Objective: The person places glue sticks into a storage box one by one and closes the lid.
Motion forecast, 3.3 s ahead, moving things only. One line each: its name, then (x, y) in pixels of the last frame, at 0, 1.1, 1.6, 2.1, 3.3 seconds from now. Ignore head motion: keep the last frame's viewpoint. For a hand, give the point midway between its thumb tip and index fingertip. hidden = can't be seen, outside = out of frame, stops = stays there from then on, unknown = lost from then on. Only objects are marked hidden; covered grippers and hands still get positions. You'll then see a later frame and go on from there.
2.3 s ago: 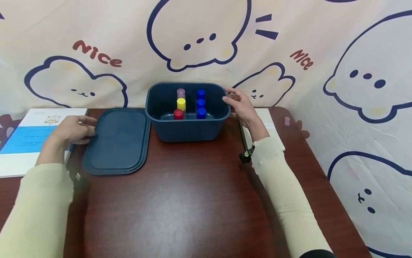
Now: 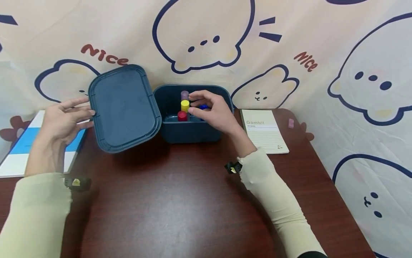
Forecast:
dark blue plastic box lid: (125, 108) (138, 98) (139, 95) (141, 89) (141, 57)
left hand: (91, 101) (102, 96) (97, 86) (95, 75) (92, 60)
right hand: (185, 102) (168, 103) (171, 100) (177, 92) (191, 72)

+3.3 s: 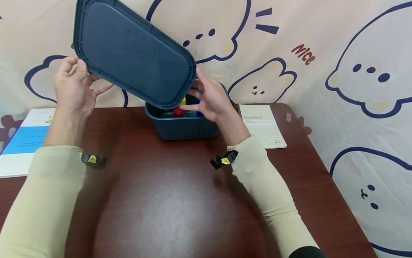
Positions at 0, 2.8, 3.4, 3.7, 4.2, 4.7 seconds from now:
dark blue plastic box lid: (133, 52) (155, 71) (172, 81) (178, 85) (184, 89) (188, 93)
right hand: (186, 67) (209, 75) (219, 83) (221, 86) (222, 90) (224, 95)

